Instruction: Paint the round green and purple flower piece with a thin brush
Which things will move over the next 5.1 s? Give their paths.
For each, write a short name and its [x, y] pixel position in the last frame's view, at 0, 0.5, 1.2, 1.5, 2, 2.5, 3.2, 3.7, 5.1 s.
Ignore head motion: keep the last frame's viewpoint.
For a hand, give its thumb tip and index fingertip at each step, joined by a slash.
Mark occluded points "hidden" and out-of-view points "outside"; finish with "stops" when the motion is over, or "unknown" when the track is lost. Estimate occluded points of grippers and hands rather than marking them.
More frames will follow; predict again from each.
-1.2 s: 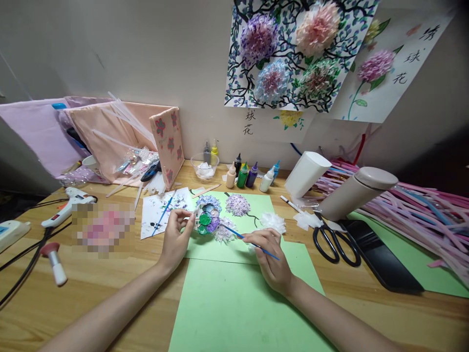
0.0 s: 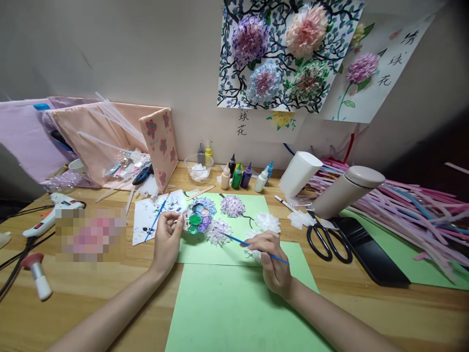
thin blue paintbrush: [254, 247] [242, 244] [249, 243] [244, 241] [247, 237] [245, 237] [242, 248] [243, 245] [242, 240]
right hand: [263, 254]/[249, 250] [250, 251]/[238, 245] [258, 249]/[245, 244] [251, 248]/[238, 244] [257, 244]/[244, 239] [254, 245]/[241, 238] [251, 253]/[238, 248] [252, 253]/[240, 251] [252, 250]/[238, 242]

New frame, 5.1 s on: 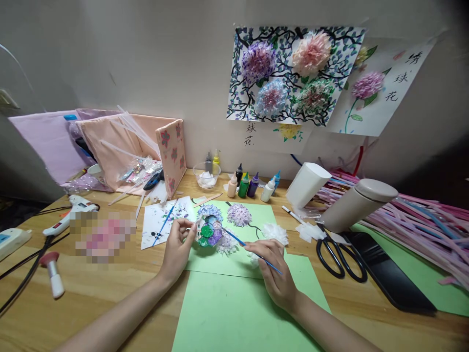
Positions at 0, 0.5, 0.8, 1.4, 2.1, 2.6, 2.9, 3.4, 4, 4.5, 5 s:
thin blue paintbrush: [249, 249] [249, 252] [249, 251] [249, 249] [260, 247] [264, 245] [268, 246] [252, 250] [275, 245] stops
right hand: [260, 260]/[245, 250] [258, 260]/[244, 251] [259, 261]/[244, 251] [258, 259]/[245, 250] [271, 251]/[256, 249] [274, 250]/[258, 248] [277, 251]/[262, 248] [261, 258]/[248, 250] [289, 249]/[274, 249] [283, 246]/[269, 248] [284, 245]/[270, 247]

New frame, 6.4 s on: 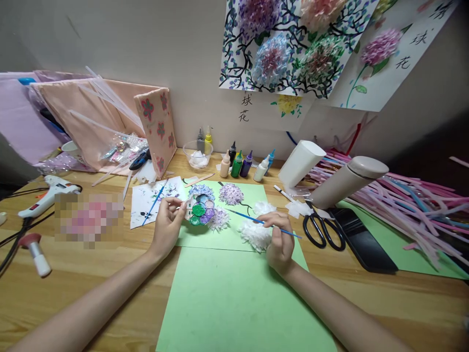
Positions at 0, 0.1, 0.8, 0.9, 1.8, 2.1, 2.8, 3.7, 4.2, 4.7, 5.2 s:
thin blue paintbrush: [264, 223] [267, 223] [260, 228] [261, 227] [243, 231] [246, 228] [246, 229] [265, 228] [259, 227] [252, 235] [247, 229]
right hand: [275, 227]/[264, 228] [278, 225]/[267, 228] [270, 229]/[261, 232] [270, 229]/[261, 232] [252, 235]/[242, 234] [255, 234]/[244, 231] [254, 235]/[243, 233] [278, 231]/[265, 232] [270, 229]/[259, 232] [261, 241]/[250, 240] [255, 235]/[244, 233]

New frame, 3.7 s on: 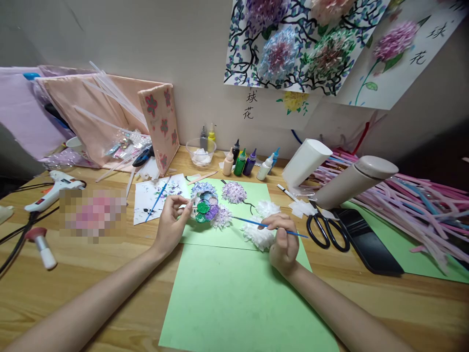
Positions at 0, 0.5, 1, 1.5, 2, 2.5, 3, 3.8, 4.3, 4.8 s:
thin blue paintbrush: [269, 227] [263, 226] [255, 234] [250, 228] [266, 233] [266, 233] [263, 234] [252, 229] [255, 227] [241, 224]
right hand: [282, 230]/[269, 231] [274, 228]/[263, 231] [264, 240]/[253, 238] [258, 233]/[247, 231] [276, 235]/[265, 237] [275, 234]/[265, 237] [273, 236]/[263, 238] [262, 232]/[251, 232] [265, 234]/[254, 229] [248, 233]/[238, 227]

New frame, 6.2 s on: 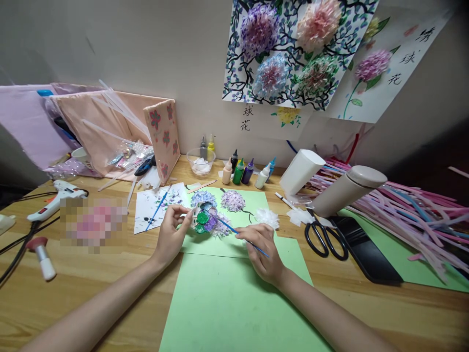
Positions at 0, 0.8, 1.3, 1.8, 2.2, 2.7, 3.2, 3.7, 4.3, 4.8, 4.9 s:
small round paint palette: [205, 217] [198, 211] [198, 211] [199, 211] [203, 214] [204, 215] [204, 216] stops
thin blue paintbrush: [241, 236] [248, 240] [246, 240] [250, 239] [243, 234] [241, 232] [243, 234] [243, 234] [248, 237] stops
left hand: [191, 214]/[186, 212] [183, 207]/[178, 208] [184, 208]/[179, 208] [185, 208]/[180, 208] [188, 213]/[182, 210] stops
right hand: [250, 243]/[238, 239] [258, 244]/[246, 243] [255, 243]/[243, 242] [259, 246]/[246, 242] [251, 244]/[239, 236] [250, 242]/[238, 235] [251, 244]/[238, 236] stops

